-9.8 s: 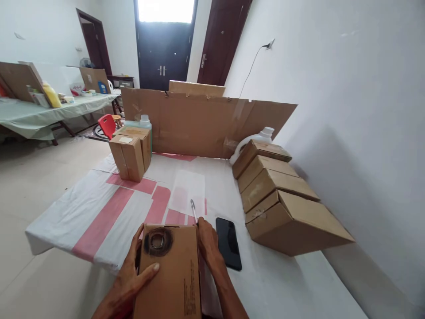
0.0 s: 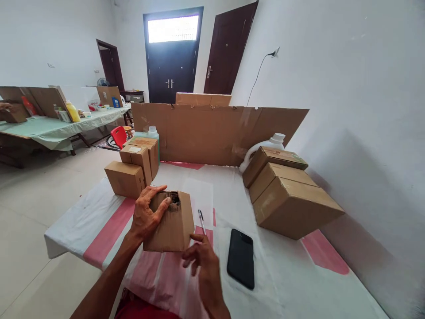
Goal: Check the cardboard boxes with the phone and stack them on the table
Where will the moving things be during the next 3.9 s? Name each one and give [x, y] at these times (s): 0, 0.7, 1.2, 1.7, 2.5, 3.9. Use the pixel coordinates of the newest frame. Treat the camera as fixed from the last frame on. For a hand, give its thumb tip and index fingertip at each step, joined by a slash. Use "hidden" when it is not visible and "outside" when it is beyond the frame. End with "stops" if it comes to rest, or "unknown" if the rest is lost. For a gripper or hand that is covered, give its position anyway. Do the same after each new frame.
taped cardboard box with corner hole: [169, 222] [183, 229] [184, 233] [185, 232] [178, 232] [183, 205]
ballpoint pen: [203, 225] [249, 227] [225, 227] [274, 234] [210, 241] [210, 241]
black smartphone: [241, 258] [241, 258] [241, 258] [241, 258] [240, 252] [179, 272]
left hand: [168, 198]/[168, 188] [176, 214]/[182, 192] [178, 219]/[185, 199] [177, 219]/[184, 199] [175, 217]/[183, 199] [174, 223]/[183, 208]
right hand: [201, 237]/[190, 239] [223, 212]/[224, 213] [195, 213]/[194, 212] [230, 216]/[230, 221] [232, 254]/[249, 259] [204, 252]/[161, 263]

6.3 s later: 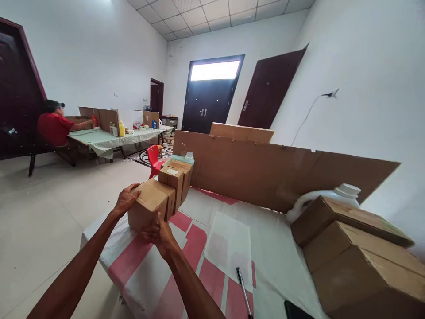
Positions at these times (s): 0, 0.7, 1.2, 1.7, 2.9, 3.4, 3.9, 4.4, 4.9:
cardboard box with scribbled corner: [365, 284] [365, 284] [365, 290] [209, 229] [224, 223] [241, 220] [214, 218] [208, 297] outside
left hand: [139, 190]/[140, 186] [308, 295]/[290, 260] [340, 283]/[320, 263] unknown
right hand: [159, 213]/[149, 221] outside outside [228, 271]/[226, 250] [248, 237]/[227, 243] [263, 234]/[251, 233] [217, 233]/[229, 218] [236, 278]/[221, 274] [240, 296]/[252, 312]

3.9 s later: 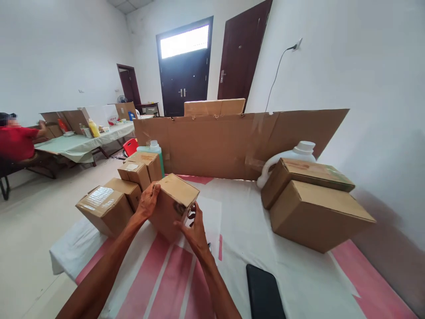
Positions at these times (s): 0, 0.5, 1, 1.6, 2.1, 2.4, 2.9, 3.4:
cardboard box with scribbled corner: [173, 206] [157, 287] [153, 311] outside outside outside outside outside
ballpoint pen: [209, 248] [209, 248] [201, 265] [201, 303] [226, 273] [210, 282] [210, 301] [210, 301]
black smartphone: [265, 293] [265, 293] [265, 293] [265, 293] [265, 293] [265, 293] [257, 299] outside
left hand: [159, 184]/[165, 186] [168, 234]/[166, 225] [160, 255]/[161, 247] [155, 257]/[160, 250] [155, 259]/[160, 252] stops
right hand: [174, 221]/[192, 201] [183, 263]/[178, 260] [201, 273]/[210, 286] [183, 279]/[186, 277] [222, 273]/[226, 287] [217, 294]/[219, 305] [245, 302]/[272, 310] outside/[242, 312]

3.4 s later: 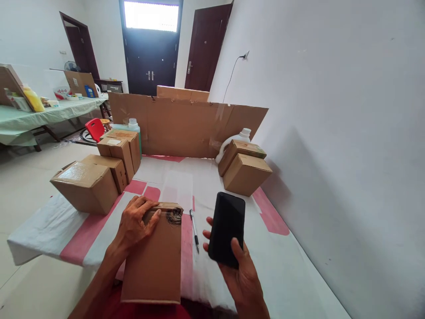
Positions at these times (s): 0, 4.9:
cardboard box with scribbled corner: [154, 255] [71, 222]
cardboard box with small white label: [246, 175] [206, 171]
left hand: [158, 210]/[159, 206] [189, 166]/[192, 167]
right hand: [234, 234]/[218, 222] [205, 198]/[213, 187]

